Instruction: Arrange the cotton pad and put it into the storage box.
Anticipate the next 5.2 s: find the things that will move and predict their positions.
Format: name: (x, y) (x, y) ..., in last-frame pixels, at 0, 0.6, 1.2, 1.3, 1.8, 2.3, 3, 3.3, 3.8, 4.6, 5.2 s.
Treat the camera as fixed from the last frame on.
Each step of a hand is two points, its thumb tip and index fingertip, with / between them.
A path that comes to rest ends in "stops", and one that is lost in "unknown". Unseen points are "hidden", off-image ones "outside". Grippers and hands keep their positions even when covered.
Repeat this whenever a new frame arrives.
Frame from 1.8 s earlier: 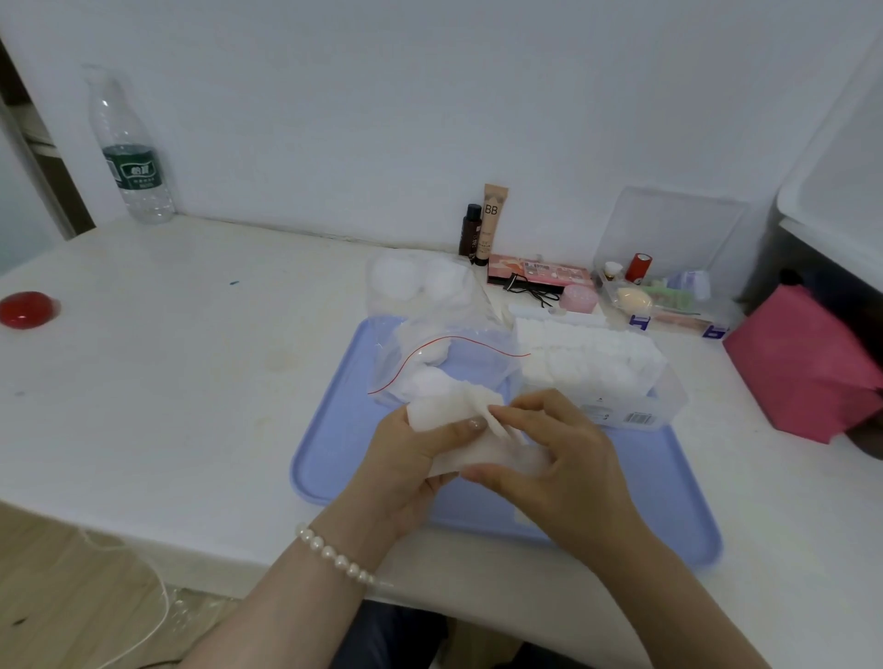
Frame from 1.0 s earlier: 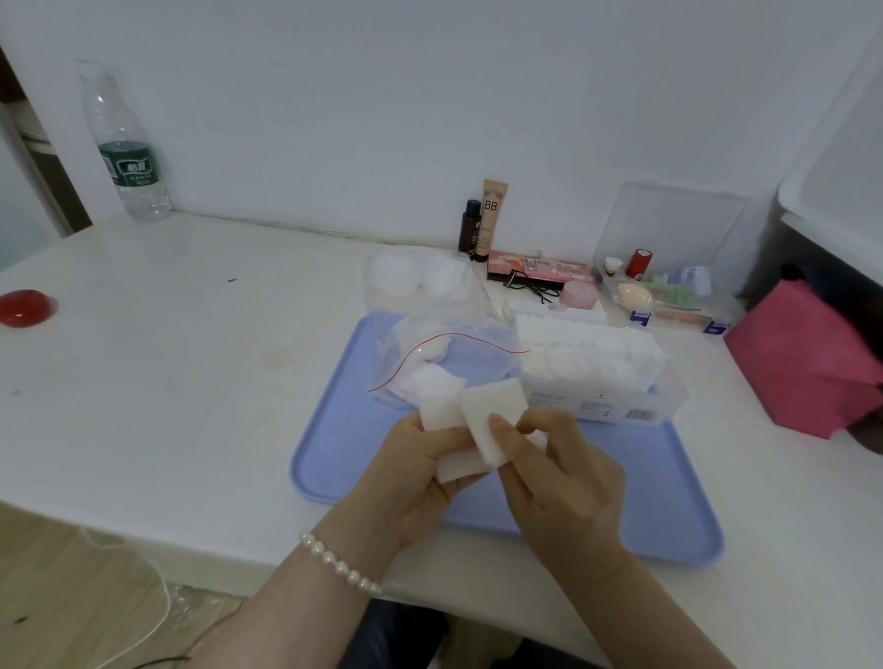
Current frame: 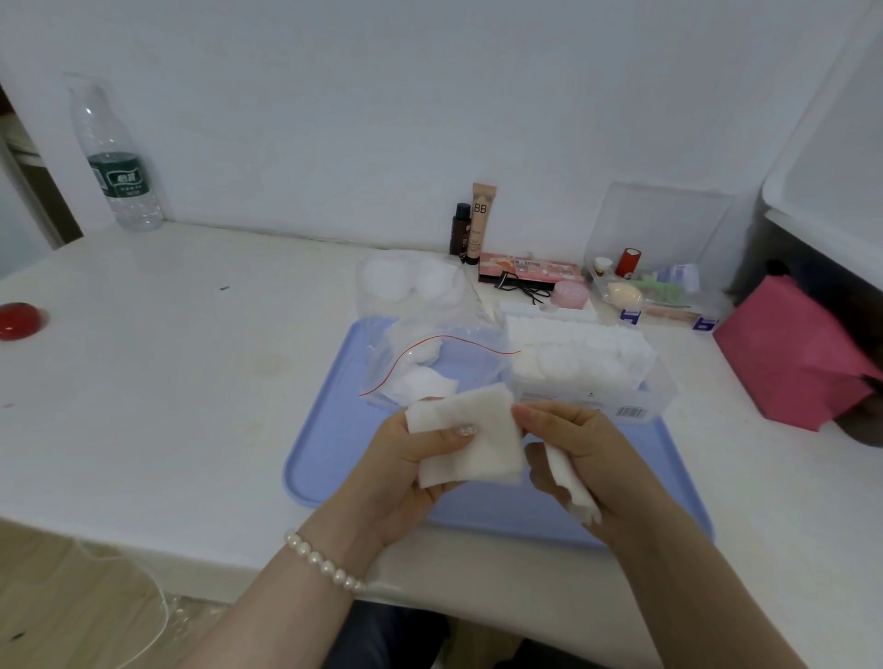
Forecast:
stack of white cotton pads: (469, 435) (463, 433) (446, 419) (453, 417) (469, 403) (478, 409) (482, 437) (481, 437) (484, 436) (483, 440) (478, 427)
left hand: (472, 429)/(475, 407) (469, 429)/(472, 403) (431, 398)/(452, 386) (436, 399)/(457, 382) (462, 414)/(478, 385) (450, 403)/(499, 393) (453, 404)/(508, 411) (492, 422)/(518, 413) (502, 438)/(522, 413) (498, 427)/(515, 415) (455, 398)/(484, 393)
right hand: (514, 410)/(506, 427) (514, 427)/(495, 425) (523, 401)/(533, 417) (509, 412)/(516, 425) (480, 420)/(486, 438) (458, 422)/(450, 432) (490, 418)/(479, 434) (496, 416)/(482, 430) (505, 413)/(496, 428) (516, 416)/(506, 435) (591, 404)/(607, 428)

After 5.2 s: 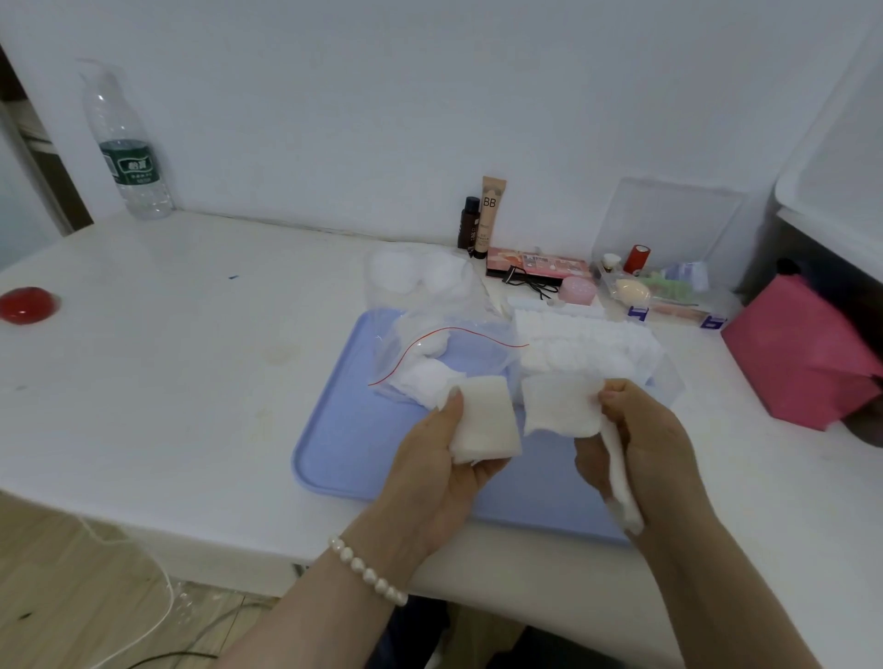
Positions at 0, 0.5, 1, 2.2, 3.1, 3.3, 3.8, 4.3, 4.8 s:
stack of white cotton pads: (487, 418) (517, 432) (517, 431) (523, 437) (502, 437) (518, 444) (512, 442) (497, 433) (505, 430)
left hand: (464, 389)/(492, 385) (488, 418)/(519, 400) (481, 398)/(523, 401) (482, 390)/(528, 401) (482, 399)/(502, 400) (494, 406)/(517, 404) (490, 406)/(516, 403) (500, 427)/(502, 409) (489, 399)/(503, 400)
right hand: (600, 397)/(617, 421) (562, 419)/(554, 427) (562, 420)/(554, 431) (568, 424)/(564, 432) (576, 404)/(577, 412) (539, 417)/(537, 422) (525, 408)/(529, 417) (531, 388)/(526, 395) (520, 411)/(531, 343)

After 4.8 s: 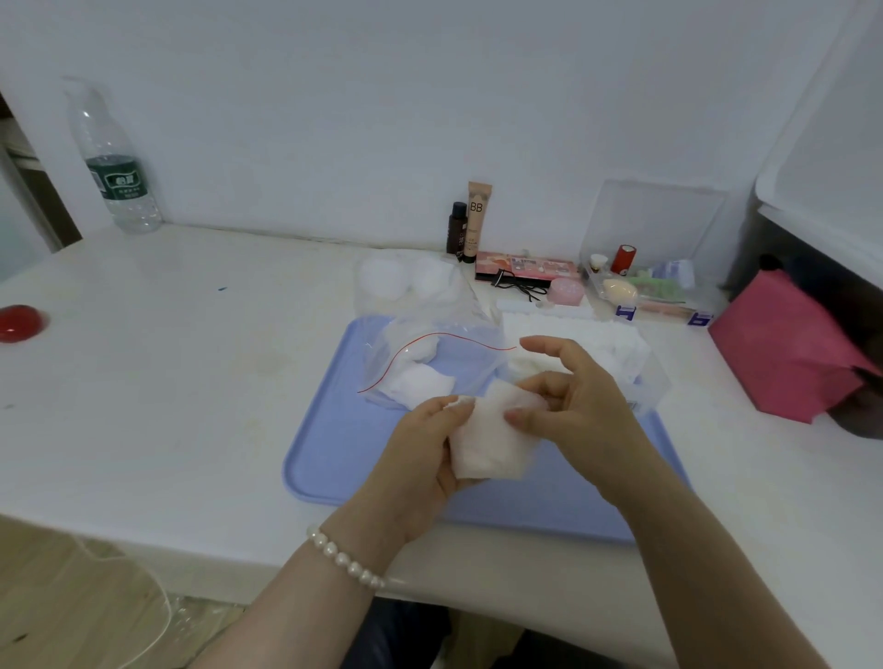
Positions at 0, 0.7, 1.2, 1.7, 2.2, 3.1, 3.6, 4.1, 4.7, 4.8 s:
left hand: (476, 403)/(491, 403) (491, 452)/(493, 396) (492, 457)/(519, 408) (496, 424)/(513, 406) (490, 422)/(508, 402) (491, 424)/(514, 404) (470, 400)/(507, 395) (494, 433)/(516, 401) (484, 459)/(507, 404) (482, 461)/(508, 405)
right hand: (507, 414)/(515, 346) (566, 380)/(552, 379) (519, 393)/(517, 394) (527, 379)/(514, 387) (543, 422)/(537, 405) (526, 420)/(514, 404) (517, 431)/(518, 411) (522, 421)/(521, 405) (506, 439)/(501, 433) (508, 437)/(503, 435)

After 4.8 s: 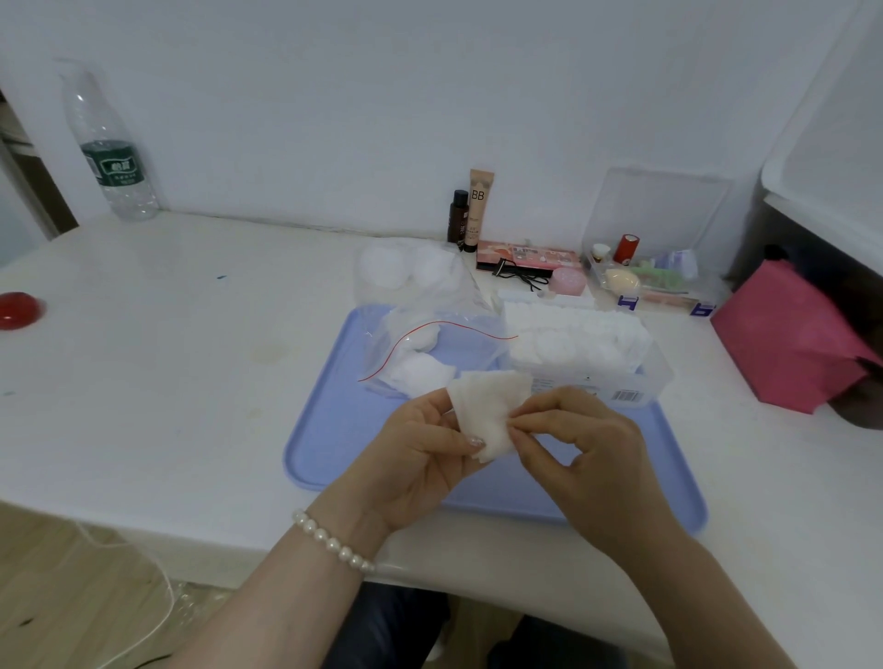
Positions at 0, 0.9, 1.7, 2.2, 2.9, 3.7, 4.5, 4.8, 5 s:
stack of white cotton pads: (488, 410) (486, 421) (498, 435) (491, 437) (501, 426) (515, 449) (607, 408) (681, 334) (658, 342)
left hand: (483, 449)/(510, 394) (498, 434)/(514, 401) (493, 410)/(516, 405) (491, 409)/(521, 409) (466, 397)/(507, 414) (511, 490)/(542, 433) (634, 416)/(589, 349) (636, 327)/(626, 310) (623, 361)/(628, 353)
right hand: (509, 426)/(505, 424) (514, 405)/(506, 418) (542, 401)/(539, 402) (509, 428)/(505, 421) (490, 443)/(482, 425) (522, 380)/(534, 423) (597, 385)/(589, 398) (674, 308)/(697, 326) (639, 325)/(675, 327)

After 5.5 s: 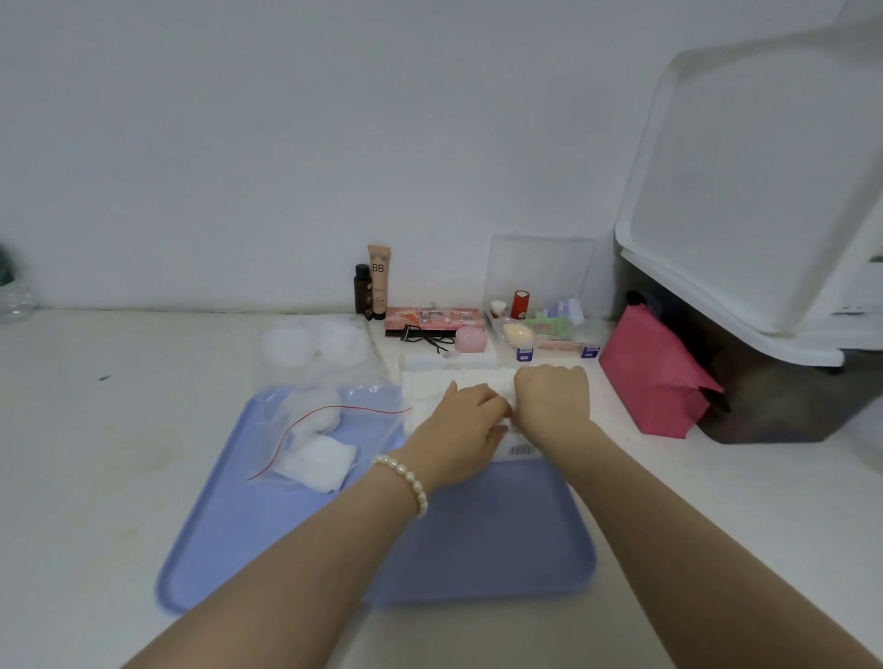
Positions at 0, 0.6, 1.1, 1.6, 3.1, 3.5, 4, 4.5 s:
second stack of white cotton pads: (317, 462) (317, 462) (317, 462) (308, 467) (375, 354) (396, 350) (407, 378) (418, 378)
clear zip bag with red seal: (328, 430) (328, 430) (329, 425) (327, 428) (304, 419) stops
left hand: (500, 418)/(506, 409) (496, 418)/(501, 379) (330, 492)/(337, 504) (270, 507)/(298, 497) (380, 378)/(398, 341) (391, 341)/(418, 335) (396, 356)/(429, 366) (400, 357)/(435, 365)
right hand: (531, 393)/(524, 385) (512, 400)/(513, 404) (402, 429)/(408, 446) (310, 475)/(325, 434) (394, 341)/(397, 338) (417, 333)/(418, 325) (414, 400)/(427, 381) (447, 363)/(445, 372)

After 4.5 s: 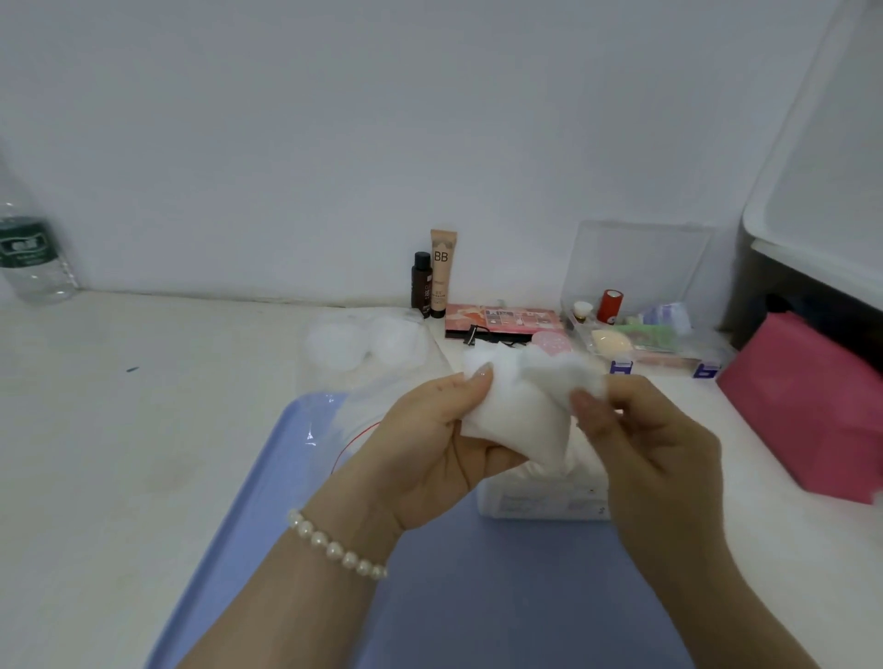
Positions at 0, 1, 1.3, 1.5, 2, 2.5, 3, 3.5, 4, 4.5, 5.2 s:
second stack of white cotton pads: (524, 403) (551, 422) (562, 421) (573, 420) (574, 424) (559, 419) (567, 432) (545, 426) (555, 425) (570, 410) (577, 428)
left hand: (493, 370)/(533, 382) (534, 409)/(568, 403) (523, 466)/(589, 414) (526, 457)/(594, 413) (539, 432)/(572, 410) (543, 436)/(562, 405) (525, 425)/(543, 399) (531, 411)/(552, 398) (535, 388)/(548, 410) (523, 404)/(541, 389) (525, 407)/(552, 399)
right hand: (566, 383)/(563, 396) (527, 425)/(566, 399) (561, 401)/(578, 412) (585, 392)/(579, 418) (594, 400)/(572, 418) (597, 406)/(572, 397) (633, 422)/(635, 400) (567, 424)/(584, 448) (557, 413)/(566, 446) (638, 389)/(645, 405) (620, 416)/(634, 421)

